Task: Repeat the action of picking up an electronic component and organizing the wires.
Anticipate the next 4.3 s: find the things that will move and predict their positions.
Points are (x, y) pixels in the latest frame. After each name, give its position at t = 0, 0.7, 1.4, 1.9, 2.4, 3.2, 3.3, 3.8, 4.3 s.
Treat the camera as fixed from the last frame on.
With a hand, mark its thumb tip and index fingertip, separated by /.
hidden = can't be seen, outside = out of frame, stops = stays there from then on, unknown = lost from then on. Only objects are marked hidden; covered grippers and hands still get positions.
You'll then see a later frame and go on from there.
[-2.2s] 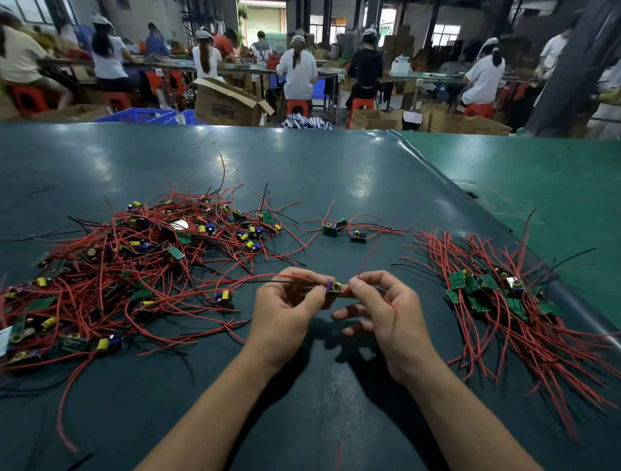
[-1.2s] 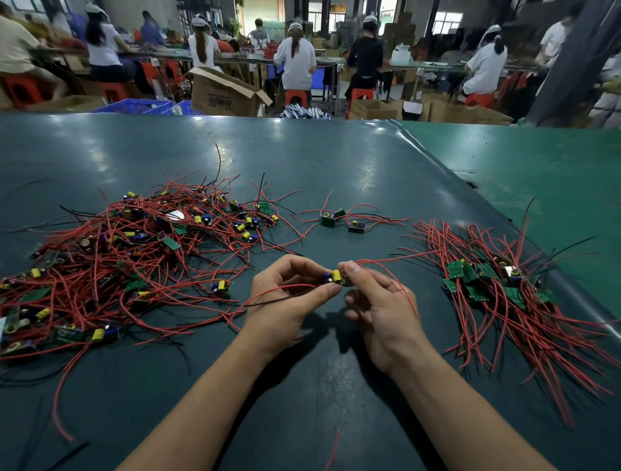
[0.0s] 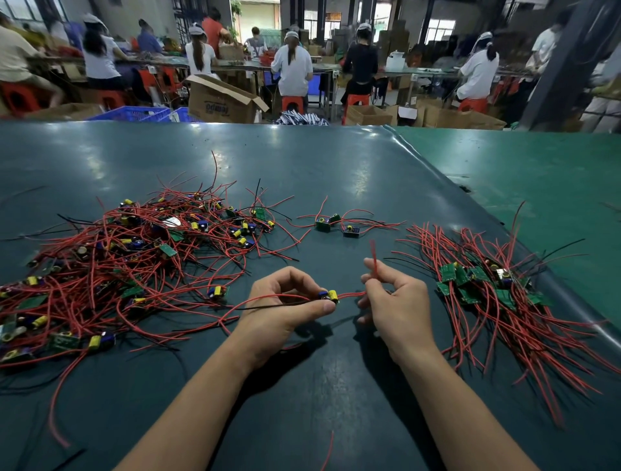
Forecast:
small circuit board with red and black wires: (330, 295) (329, 290) (329, 292) (322, 280) (323, 282) (270, 256) (267, 260) (329, 300) (319, 296)
left hand: (334, 310)/(320, 295) (333, 306)/(316, 291) (331, 307)/(316, 289) (323, 293)/(307, 282) (326, 297)/(310, 284) (262, 249)/(262, 243) (261, 248)/(264, 244) (343, 307)/(324, 305) (329, 288)/(328, 297)
right hand: (366, 279)/(364, 258) (395, 265)/(384, 259) (404, 253)/(392, 254) (338, 274)/(326, 280) (361, 264)/(353, 269) (346, 272)/(349, 279) (346, 267)/(342, 284) (329, 284)/(322, 294) (329, 279)/(323, 290)

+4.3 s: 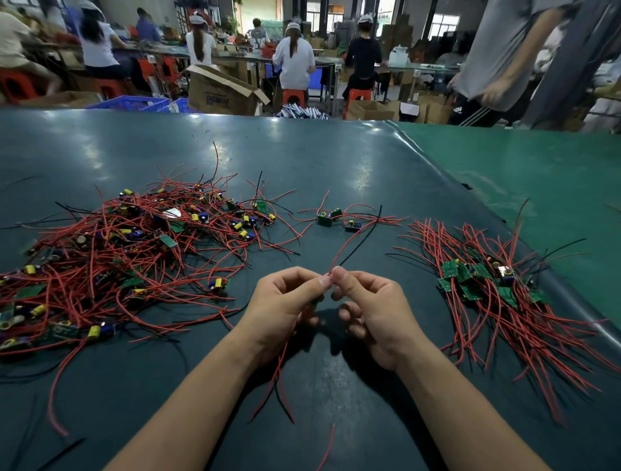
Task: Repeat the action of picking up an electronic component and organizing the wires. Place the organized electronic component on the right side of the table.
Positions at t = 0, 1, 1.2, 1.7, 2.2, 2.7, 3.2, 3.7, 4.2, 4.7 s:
small circuit board with red and black wires: (321, 289) (319, 305) (321, 311) (314, 286) (322, 293) (345, 281) (475, 255) (484, 326) stops
small circuit board with red and black wires: (217, 284) (217, 284) (217, 284) (217, 284) (217, 284) (217, 284) (219, 285) (221, 285) (243, 271) (315, 272)
left hand: (332, 281)/(330, 291) (337, 292)/(326, 303) (343, 303)/(331, 311) (320, 268)/(325, 276) (320, 265)/(337, 266) (320, 291)/(327, 300) (262, 256)/(266, 268) (234, 269)/(221, 266) (265, 246)/(264, 239) (332, 290)/(305, 320)
right hand: (332, 273)/(325, 283) (388, 257)/(368, 258) (392, 256)/(394, 267) (331, 277)/(330, 302) (322, 279)/(321, 307) (321, 280)/(325, 310) (456, 233)/(440, 252) (397, 240)/(374, 260) (323, 283)/(322, 276) (373, 248)/(360, 255)

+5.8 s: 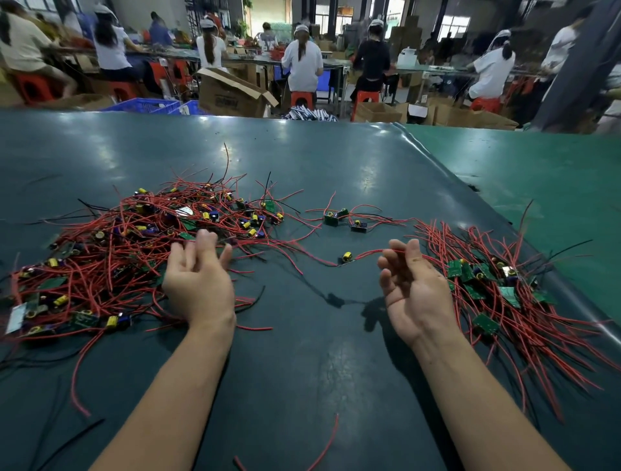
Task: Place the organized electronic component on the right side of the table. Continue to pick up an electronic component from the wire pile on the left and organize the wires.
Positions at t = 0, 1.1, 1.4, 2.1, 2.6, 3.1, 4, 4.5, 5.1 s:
small circuit board with red and black wires: (345, 257) (330, 285) (319, 275) (323, 272) (320, 267) (305, 249) (280, 238) (315, 259) (282, 242)
left hand: (206, 235)/(187, 241) (330, 290)/(329, 279) (319, 277)/(317, 273) (321, 276)/(322, 270) (320, 271)/(318, 268) (299, 255)/(303, 248) (279, 240)/(277, 234) (320, 260)/(314, 248) (299, 243)/(284, 232)
right hand: (407, 240)/(388, 245) (342, 271)/(336, 273) (350, 258)/(350, 266) (354, 256)/(350, 263) (402, 243)/(398, 252) (339, 257)/(331, 268) (397, 240)/(396, 246) (329, 261)/(326, 245) (417, 231)/(413, 246)

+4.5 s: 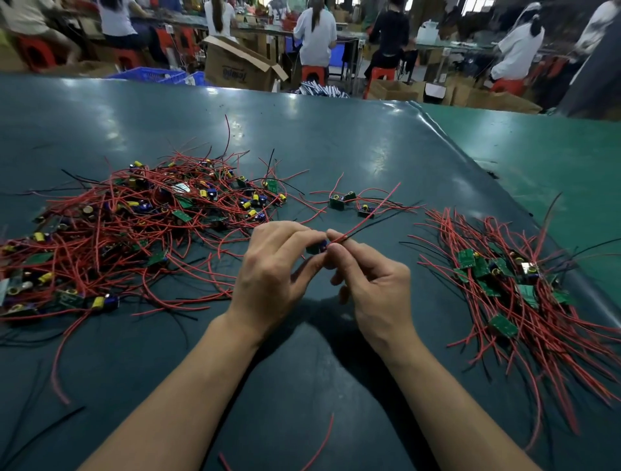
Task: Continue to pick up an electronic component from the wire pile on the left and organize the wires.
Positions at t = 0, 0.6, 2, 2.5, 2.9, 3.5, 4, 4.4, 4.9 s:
small circuit board with red and black wires: (317, 247) (281, 225) hidden hidden hidden hidden hidden hidden hidden
small circuit board with red and black wires: (157, 258) (157, 258) (150, 257) (230, 209) (339, 258) (327, 251) (336, 261) (329, 252) (334, 259)
left hand: (324, 248)/(317, 234) (301, 228)/(285, 215) (188, 245)/(160, 225) (241, 208)/(232, 190) (322, 252)/(331, 238) (335, 260)/(337, 239) (341, 274)/(338, 252) (335, 265)/(333, 249) (339, 271)/(337, 255)
right hand: (333, 249)/(331, 231) (433, 221)/(428, 237) (374, 236)/(353, 253) (359, 242)/(343, 257) (352, 250)/(345, 247) (355, 255)/(354, 243) (350, 252)/(346, 259) (397, 238)/(382, 244) (405, 238)/(397, 250)

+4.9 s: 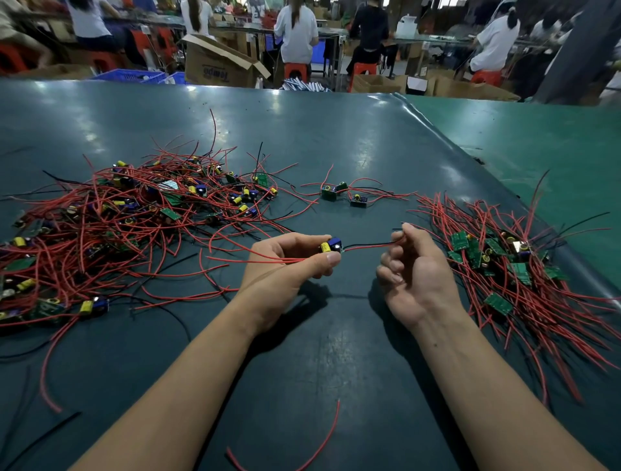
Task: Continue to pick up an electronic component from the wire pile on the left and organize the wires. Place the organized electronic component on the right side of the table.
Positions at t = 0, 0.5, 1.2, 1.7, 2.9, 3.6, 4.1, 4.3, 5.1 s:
small circuit board with red and black wires: (331, 246) (327, 243) (295, 225) (313, 233) (296, 239) (404, 220) hidden hidden hidden
small circuit board with red and black wires: hidden hidden hidden hidden hidden hidden hidden (186, 247) (199, 213)
left hand: (336, 258)/(333, 243) (333, 255)/(329, 239) (300, 226)/(288, 215) (320, 234)/(314, 204) (318, 244)/(300, 228) (280, 223)/(275, 226) (210, 239)/(187, 239) (204, 243)/(201, 240) (209, 218)/(206, 203)
right hand: (400, 222)/(393, 234) (424, 220)/(424, 237) (350, 236)/(352, 227) (327, 257)/(319, 234) (432, 220)/(423, 227) (412, 207)/(399, 235) (422, 216)/(409, 226) (414, 217)/(403, 226) (382, 226)/(375, 227)

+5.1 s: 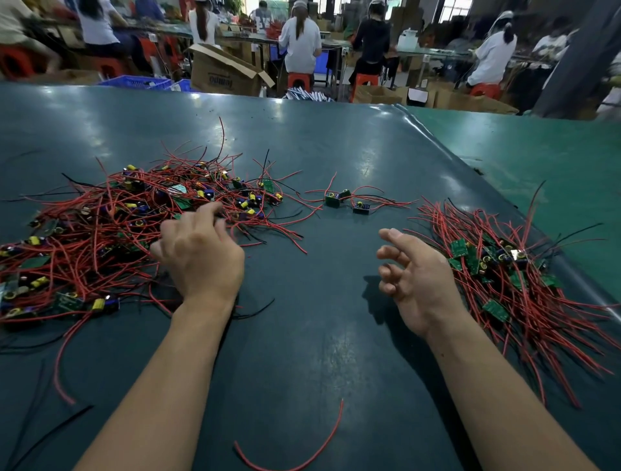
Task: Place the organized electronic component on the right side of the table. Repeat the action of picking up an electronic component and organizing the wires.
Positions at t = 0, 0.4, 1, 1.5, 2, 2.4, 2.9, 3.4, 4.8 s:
small circuit board with red and black wires: (209, 216) (369, 232) (348, 249) (338, 260) (337, 248) (332, 243) (341, 251) (347, 264) (337, 249)
left hand: (218, 221)/(216, 207) (328, 249)/(341, 251) (336, 243)/(337, 250) (338, 254)/(326, 247) (322, 246)/(322, 239) (333, 254)/(319, 236) (343, 266)/(326, 249) (345, 279)/(330, 256) (339, 265)/(318, 249)
right hand: (385, 232)/(378, 233) (372, 226)/(346, 242) (345, 256)/(341, 242) (345, 257)/(351, 247) (350, 254)/(356, 240) (338, 260)/(339, 243) (356, 239)/(347, 255) (355, 245)/(344, 255) (356, 243)/(355, 247)

